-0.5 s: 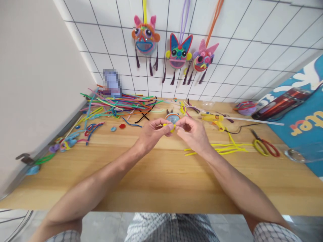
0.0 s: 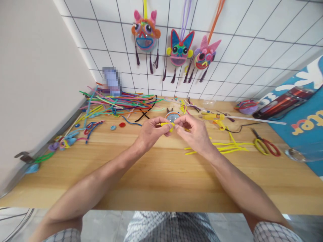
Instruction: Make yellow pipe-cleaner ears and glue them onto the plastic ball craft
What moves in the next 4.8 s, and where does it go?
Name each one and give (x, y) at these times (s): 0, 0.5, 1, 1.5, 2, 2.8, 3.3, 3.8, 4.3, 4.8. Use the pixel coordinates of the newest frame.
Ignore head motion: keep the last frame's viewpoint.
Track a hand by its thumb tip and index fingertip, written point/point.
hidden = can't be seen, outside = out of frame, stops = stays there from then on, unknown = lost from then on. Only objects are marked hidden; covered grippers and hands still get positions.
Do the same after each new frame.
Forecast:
left hand: (176, 126)/(170, 126) (169, 120)/(165, 123) (170, 120)/(166, 123) (170, 120)/(167, 122) (169, 118)/(166, 120) (168, 119)/(166, 121) (168, 119)/(165, 121) (169, 120)/(167, 122) (172, 122)/(169, 122) (174, 125)/(172, 125)
right hand: (175, 126)/(175, 126) (174, 125)/(171, 124) (171, 126)/(169, 124) (172, 125)/(168, 124) (170, 127)/(170, 123) (170, 126)/(170, 125) (173, 127)/(171, 124) (169, 126)/(171, 126) (169, 124)/(173, 128) (171, 124)/(175, 128)

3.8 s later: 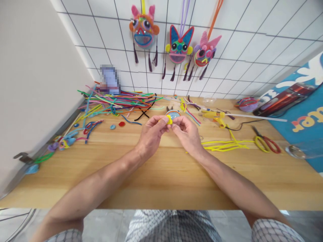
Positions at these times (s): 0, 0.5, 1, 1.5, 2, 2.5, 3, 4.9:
yellow triangular pipe-cleaner ear: (169, 120) (169, 121) (169, 123) (171, 126) hidden hidden hidden (173, 134)
long yellow pipe cleaner: hidden hidden hidden hidden (173, 135) (167, 98) (173, 100) (164, 118)
left hand: (169, 119)/(167, 120) (172, 120)/(169, 121) (174, 123)/(172, 123) (167, 116)/(166, 122) (177, 131)/(174, 134) (170, 119)/(169, 119) (174, 125)/(174, 125) (173, 142)/(172, 142)
right hand: (169, 125)/(171, 124) (170, 123)/(173, 127) (171, 123)/(175, 126) (179, 124)/(177, 126) (176, 126)/(174, 128) (172, 124)/(173, 122) (175, 125)/(174, 126) (215, 118)/(219, 119)

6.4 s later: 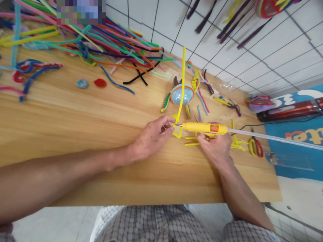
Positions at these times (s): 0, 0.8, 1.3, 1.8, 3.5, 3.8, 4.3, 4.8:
long yellow pipe cleaner: (182, 97) (185, 95) (185, 95) (185, 95) (185, 99) (185, 96) (184, 95) (167, 98)
yellow hot glue gun: (206, 129) (206, 129) (205, 130) (206, 130) (237, 105) (231, 106) stops
right hand: (201, 132)/(202, 131) (202, 132)/(202, 130) (203, 133)/(202, 130) (202, 134)/(203, 131) (228, 108)/(231, 109) (228, 115)/(236, 116) (176, 131)/(179, 130) (179, 131)/(178, 132)

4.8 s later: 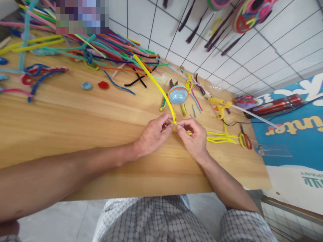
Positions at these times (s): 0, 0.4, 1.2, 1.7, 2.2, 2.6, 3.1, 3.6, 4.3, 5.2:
long yellow pipe cleaner: (166, 97) (173, 93) (178, 96) (163, 99) (157, 116) (159, 151) (166, 152) (168, 152) (172, 150) (189, 144)
left hand: (173, 125)/(175, 124) (173, 128)/(176, 126) (171, 127)/(174, 129) (171, 128)/(176, 129) (173, 128)/(176, 131) (174, 128)/(176, 133) (179, 131)/(181, 133) (179, 131)/(176, 135) (179, 127)/(175, 133) (180, 122)/(173, 127)
right hand: (178, 126)/(177, 127) (179, 127)/(177, 128) (179, 128)/(176, 121) (180, 130)/(174, 126) (180, 131)/(175, 130) (183, 131)/(175, 131) (183, 132)/(181, 127) (181, 132)/(179, 129) (181, 131)/(182, 125) (179, 127)/(180, 129)

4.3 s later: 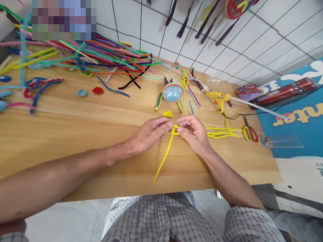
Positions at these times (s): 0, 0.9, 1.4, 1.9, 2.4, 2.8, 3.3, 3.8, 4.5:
long yellow pipe cleaner: (168, 149) (185, 141) (194, 137) (189, 139) (188, 139) (188, 142) (213, 143) (222, 116) (215, 109)
left hand: (173, 125)/(170, 131) (173, 120)/(168, 125) (175, 125)/(166, 122) (175, 124)/(160, 127) (171, 122)/(161, 119) (172, 124)/(159, 125) (175, 71)/(170, 97) (219, 65)/(190, 85) (206, 64)/(186, 87)
right hand: (176, 129)/(177, 122) (173, 125)/(175, 127) (187, 114)/(183, 115) (185, 118)/(180, 117) (184, 119)/(179, 116) (181, 121)/(178, 118) (206, 116)/(200, 112) (221, 79)/(201, 84) (213, 66)/(198, 88)

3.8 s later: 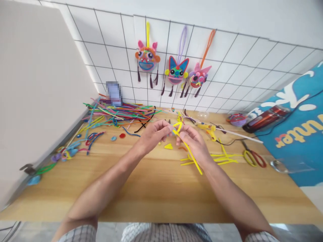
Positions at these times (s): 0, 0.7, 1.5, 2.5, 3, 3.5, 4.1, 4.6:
long yellow pipe cleaner: (188, 149) (186, 144) (191, 139) (169, 112) (168, 114) (168, 122) (163, 117) (157, 119)
left hand: (177, 127)/(170, 133) (174, 124)/(170, 132) (171, 123)/(166, 128) (173, 126)/(169, 133) (176, 130)/(171, 133) (174, 127)/(170, 131) (174, 135)/(174, 134) (176, 130)/(173, 129)
right hand: (179, 132)/(176, 131) (176, 125)/(177, 132) (177, 127)/(176, 133) (173, 130)/(175, 126) (174, 133)/(175, 129) (179, 128)/(177, 127) (176, 129)/(178, 127) (174, 131)/(177, 128)

